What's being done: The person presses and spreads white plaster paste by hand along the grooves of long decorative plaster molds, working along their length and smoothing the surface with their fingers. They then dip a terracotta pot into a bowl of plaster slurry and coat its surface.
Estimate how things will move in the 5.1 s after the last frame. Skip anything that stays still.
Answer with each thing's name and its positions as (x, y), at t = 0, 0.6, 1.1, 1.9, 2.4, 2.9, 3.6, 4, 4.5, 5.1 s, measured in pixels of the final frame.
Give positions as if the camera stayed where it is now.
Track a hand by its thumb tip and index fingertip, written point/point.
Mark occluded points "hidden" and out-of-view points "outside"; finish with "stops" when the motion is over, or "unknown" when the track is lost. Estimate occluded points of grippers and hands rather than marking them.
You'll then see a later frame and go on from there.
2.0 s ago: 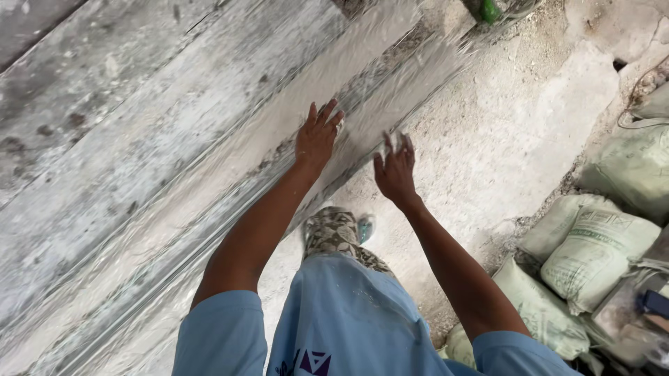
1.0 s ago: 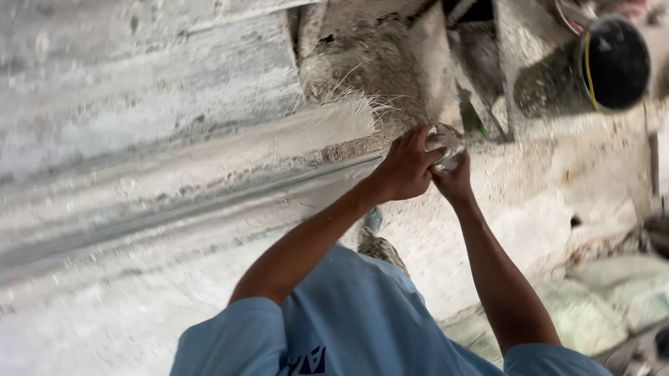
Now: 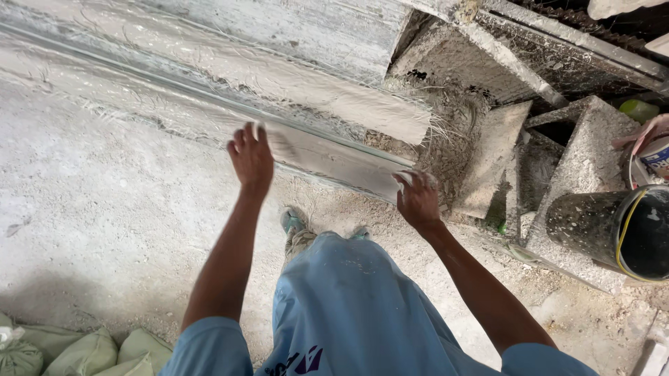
left hand: (266, 139)/(264, 124) (347, 172)/(340, 157) (409, 197)/(416, 169) (391, 178)/(386, 175) (393, 199)/(388, 179) (398, 216)/(397, 199) (362, 205)/(348, 187) (324, 180)/(310, 169) (279, 162)/(262, 151) (286, 167)/(281, 161)
right hand: (398, 188)/(395, 173) (367, 171)/(383, 151) (421, 162)/(421, 164) (397, 189)/(397, 169) (400, 182)/(405, 173) (401, 183)/(408, 171) (375, 185)/(365, 163) (314, 163)/(305, 136) (264, 146)/(248, 116) (297, 158)/(288, 128)

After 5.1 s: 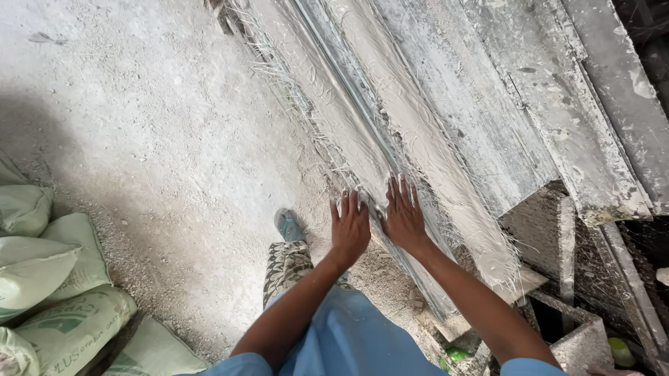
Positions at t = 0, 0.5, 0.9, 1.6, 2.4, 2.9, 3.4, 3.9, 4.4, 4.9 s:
left hand: (365, 213)/(362, 202) (362, 199)/(354, 182) (343, 166)/(337, 152) (314, 132)/(310, 111) (277, 57)/(274, 55) (280, 88)/(288, 77) (239, 18)/(238, 2) outside outside outside
right hand: (378, 212)/(391, 184) (368, 189)/(375, 162) (348, 155)/(352, 127) (338, 146)/(345, 116) (279, 45)/outside (312, 104)/(318, 74) outside outside outside outside

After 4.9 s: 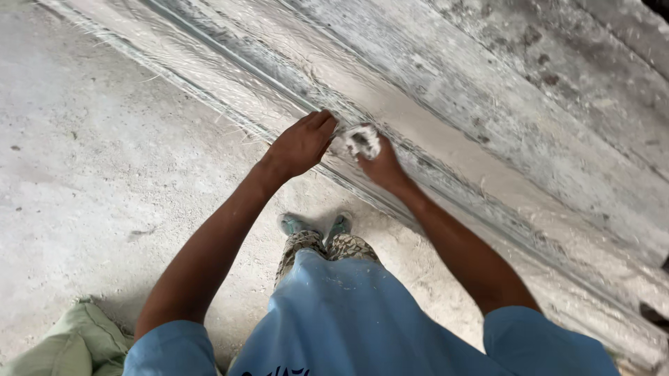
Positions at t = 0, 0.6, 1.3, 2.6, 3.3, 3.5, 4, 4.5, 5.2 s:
left hand: (331, 137)/(334, 122) (379, 187)/(385, 176) (365, 204)/(363, 177) (344, 198)/(337, 182) (284, 152)/(272, 130) (248, 118)/(255, 112) (292, 160)/(284, 141) (209, 107)/(194, 83) (56, 8)/outside
right hand: (351, 151)/(347, 132) (423, 210)/(427, 195) (400, 219)/(405, 193) (355, 172)/(348, 150) (269, 127)/(262, 90) (264, 112)/(268, 68) (303, 137)/(296, 114) (177, 68)/(159, 25) outside

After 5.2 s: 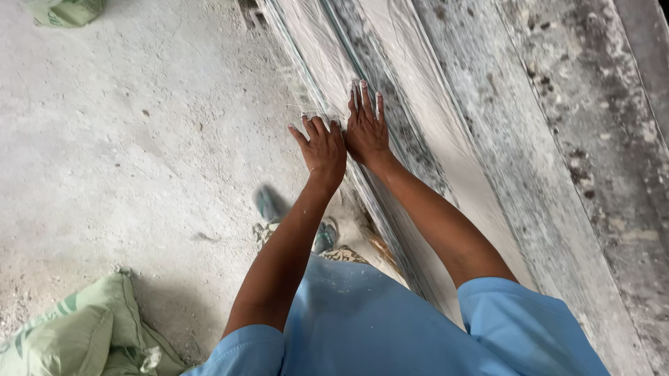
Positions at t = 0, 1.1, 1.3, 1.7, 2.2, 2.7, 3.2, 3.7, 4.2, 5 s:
clump of plaster-soaked fibers: hidden outside outside (270, 54) (404, 255) outside outside outside outside outside
left hand: (335, 136)/(328, 120) outside outside (269, 68)/(278, 52) (401, 274)/(403, 256) outside outside outside outside outside
right hand: (333, 115)/(348, 74) outside (300, 39)/(334, 16) (357, 148)/(388, 132) (429, 271)/(460, 253) outside/(522, 370) outside outside outside outside/(502, 363)

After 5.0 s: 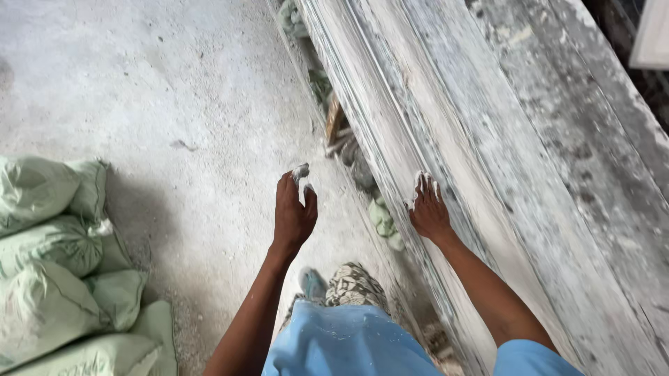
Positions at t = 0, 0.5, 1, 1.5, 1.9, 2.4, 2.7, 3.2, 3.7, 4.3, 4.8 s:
clump of plaster-soaked fibers: (300, 171) (255, 28) outside outside outside outside outside outside hidden hidden hidden
left hand: (308, 189)/(304, 171) (263, 44)/(256, 25) outside outside outside outside outside outside outside outside outside
right hand: (409, 205)/(419, 180) (344, 74)/(353, 47) outside outside outside outside outside outside outside outside outside

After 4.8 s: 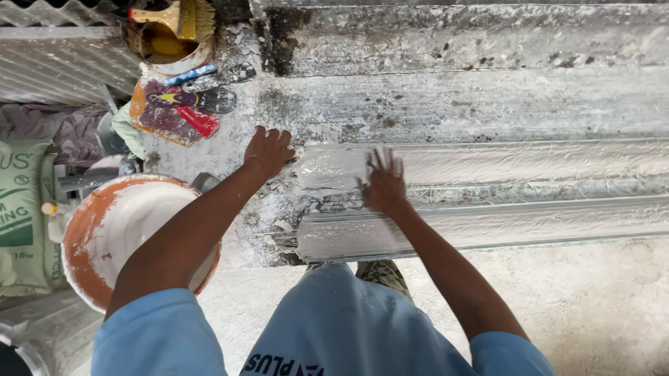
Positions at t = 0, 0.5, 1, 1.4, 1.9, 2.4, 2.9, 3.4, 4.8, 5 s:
left hand: (279, 159)/(289, 154) (355, 160)/(364, 155) (480, 155)/(486, 151) (585, 156)/(592, 148) outside outside outside outside outside outside
right hand: (356, 176)/(368, 152) (442, 174)/(461, 149) (516, 170)/(540, 145) (607, 182)/(632, 159) outside outside outside outside outside outside

